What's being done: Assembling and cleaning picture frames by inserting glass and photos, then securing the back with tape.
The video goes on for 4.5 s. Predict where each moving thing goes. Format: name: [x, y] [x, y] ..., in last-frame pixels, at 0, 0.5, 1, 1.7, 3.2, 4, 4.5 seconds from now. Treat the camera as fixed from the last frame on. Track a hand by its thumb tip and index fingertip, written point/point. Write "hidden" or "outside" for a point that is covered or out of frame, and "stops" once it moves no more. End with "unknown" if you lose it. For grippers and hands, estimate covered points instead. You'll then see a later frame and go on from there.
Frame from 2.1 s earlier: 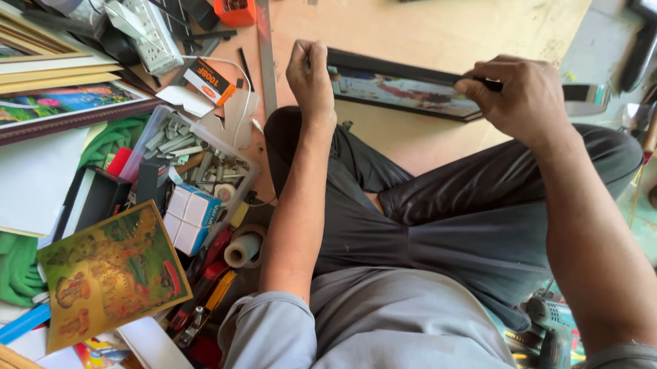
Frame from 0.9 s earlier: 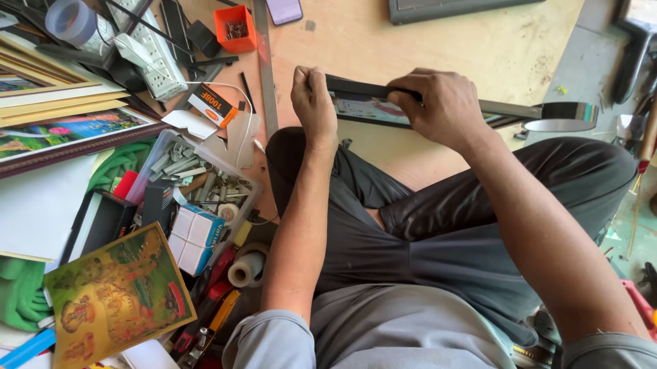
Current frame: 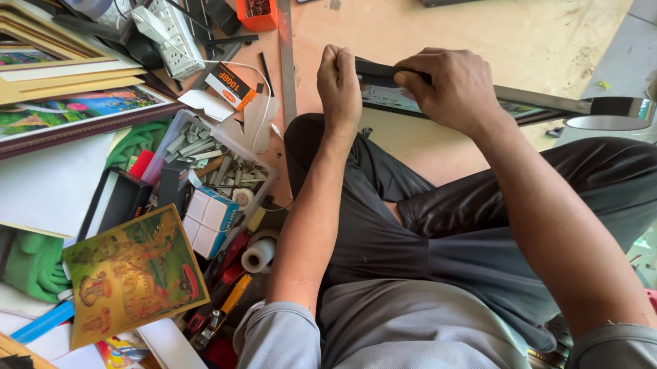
black picture frame with photo: [431, 98] [456, 97] [472, 96] [468, 107] [452, 89] [471, 89] [512, 83]
roll of black tape: [611, 116] [618, 117] [618, 113] [617, 123] hidden [635, 97] outside
left hand: [344, 49]/[349, 67] [344, 49]/[358, 53] [338, 51]/[366, 45] [340, 62]/[355, 32] [334, 38]/[355, 40] [418, 45]/[409, 26] [522, 74]/[499, 47]
right hand: [397, 79]/[400, 73] [388, 74]/[388, 66] [377, 70]/[379, 60] [368, 72]/[363, 58] [572, 107]/[590, 78] [574, 111]/[601, 88] outside

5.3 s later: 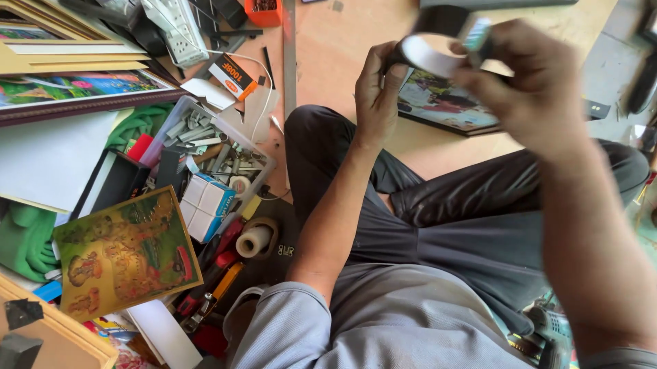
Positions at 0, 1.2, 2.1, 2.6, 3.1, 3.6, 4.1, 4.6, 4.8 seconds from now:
black picture frame with photo: [452, 103] [444, 96] [449, 92] [467, 93] [486, 94] [502, 94] [501, 93] [507, 93] [473, 78]
roll of black tape: [443, 41] hidden hidden hidden [638, 113] [650, 122] [649, 135] [614, 110] [606, 104]
left hand: [401, 65]/[407, 48] [402, 78]/[397, 60] [432, 55]/[365, 26] [454, 76]/[471, 46] [449, 80]/[461, 51] [445, 75]/[460, 54] [445, 76]/[466, 59] [488, 71]/[533, 59] [558, 92]/[608, 77]
right hand: [467, 70]/[480, 51] [507, 112]/[460, 82] [489, 101]/[455, 74] [495, 92]/[470, 69] [586, 112]/[597, 98] [594, 120]/[606, 105] [584, 122]/[597, 113] [588, 115]/[599, 106] [602, 109]/[606, 101]

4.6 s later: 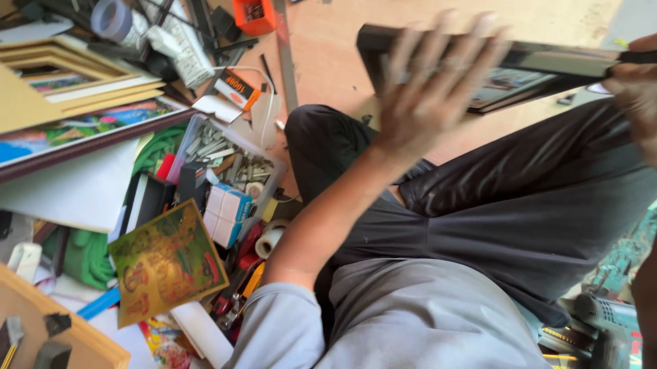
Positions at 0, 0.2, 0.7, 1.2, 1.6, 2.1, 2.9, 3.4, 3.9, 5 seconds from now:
black picture frame with photo: [498, 74] [461, 63] [451, 63] [468, 62] [453, 68] [424, 63] [418, 58] [422, 58] [468, 46] [438, 55]
roll of black tape: [631, 73] [626, 65] [632, 58] [605, 70] [582, 79] [540, 57] [531, 59] [526, 60] [607, 22] hidden
left hand: [464, 57]/[505, 39] [548, 66]/[599, 42] [567, 76]/[605, 38] [464, 57]/[496, 29] [392, 50]/[368, 12] [348, 26]/[358, 27] [349, 14]/[358, 31] [348, 15]/[356, 38] [346, 2]/[361, 21] [351, 3]/[361, 34]
right hand: [606, 82]/[618, 69] [621, 72]/[626, 62] [575, 80]/[620, 37] [595, 62]/[595, 38] [600, 68]/[595, 46] [508, 54]/[498, 36] [462, 50]/[471, 32] [489, 58]/[487, 35] [401, 40]/[386, 19] [554, 38]/[552, 23]

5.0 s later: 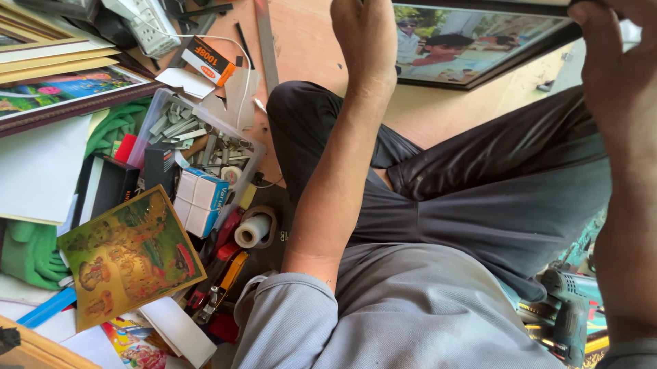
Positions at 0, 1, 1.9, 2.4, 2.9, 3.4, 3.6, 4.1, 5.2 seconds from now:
black picture frame with photo: [462, 43] [462, 46] [462, 51] [445, 56] [436, 50] [433, 48] [445, 51] [440, 41] [455, 44]
roll of black tape: hidden hidden hidden [627, 45] [616, 58] [623, 45] [653, 30] [630, 19] outside
left hand: outside/[377, 11] outside/[376, 19] outside/[390, 14] [367, 4]/outside outside outside outside outside [604, 28]/outside
right hand: [585, 37]/[586, 21] [541, 13]/[552, 3] [490, 24]/[502, 11] [448, 24]/[456, 6] [427, 27]/[434, 9] [397, 15]/outside [404, 18]/outside [413, 17]/outside [619, 49]/outside

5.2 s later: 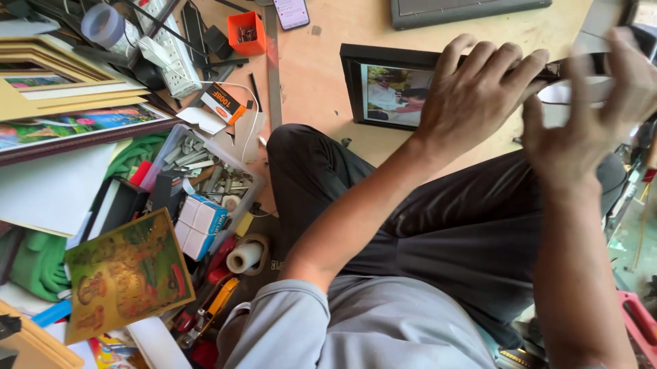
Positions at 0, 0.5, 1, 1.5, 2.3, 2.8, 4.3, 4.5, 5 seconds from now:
black picture frame with photo: [421, 90] [421, 95] [402, 108] [396, 112] [408, 117] [410, 119] [377, 126] [378, 122] [373, 122]
roll of black tape: [570, 86] [499, 29] [314, 67] [299, 77] [317, 84] [319, 84] hidden hidden hidden
left hand: [530, 80]/[534, 48] [430, 40]/[415, 22] [310, 78]/[295, 81] [299, 90]/[294, 86] [318, 93]/[311, 94] [319, 93]/[312, 94] [320, 104]/[313, 98] [324, 100]/[312, 92] [294, 103]/[310, 106]
right hand: [534, 92]/[574, 53] [498, 39]/[497, 35] [355, 92]/[370, 60] [538, 103]/[554, 84] [331, 132]/[334, 111] [349, 102]/[351, 87] [420, 119]/[395, 114] [422, 118]/[398, 112] [417, 120]/[387, 109]

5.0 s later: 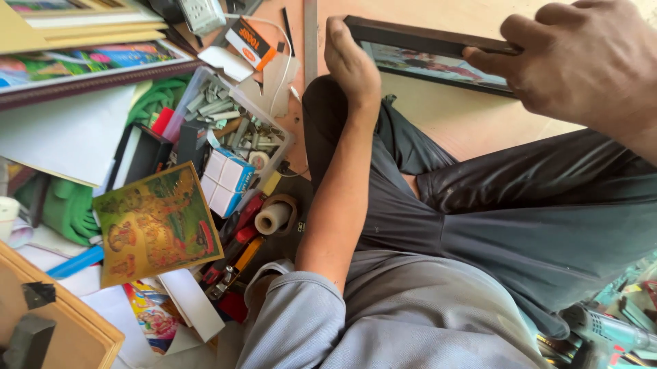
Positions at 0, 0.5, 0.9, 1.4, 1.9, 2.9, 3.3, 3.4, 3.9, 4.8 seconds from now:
black picture frame with photo: [436, 62] [456, 58] [493, 51] [505, 52] [507, 48] [497, 27] [491, 16] [486, 20] [511, 40] [478, 42]
roll of black tape: hidden hidden outside outside outside outside outside outside outside [643, 67]
left hand: [336, 29]/[356, 33] [445, 51]/[439, 8] [447, 36]/outside [447, 39]/[448, 2] [441, 32]/[463, 3] [596, 39]/outside [594, 32]/outside [593, 35]/outside outside outside
right hand: [512, 68]/[471, 49] [529, 63]/[495, 41] [644, 61]/[650, 55] [638, 77]/[656, 66] [641, 77]/[652, 69] unknown

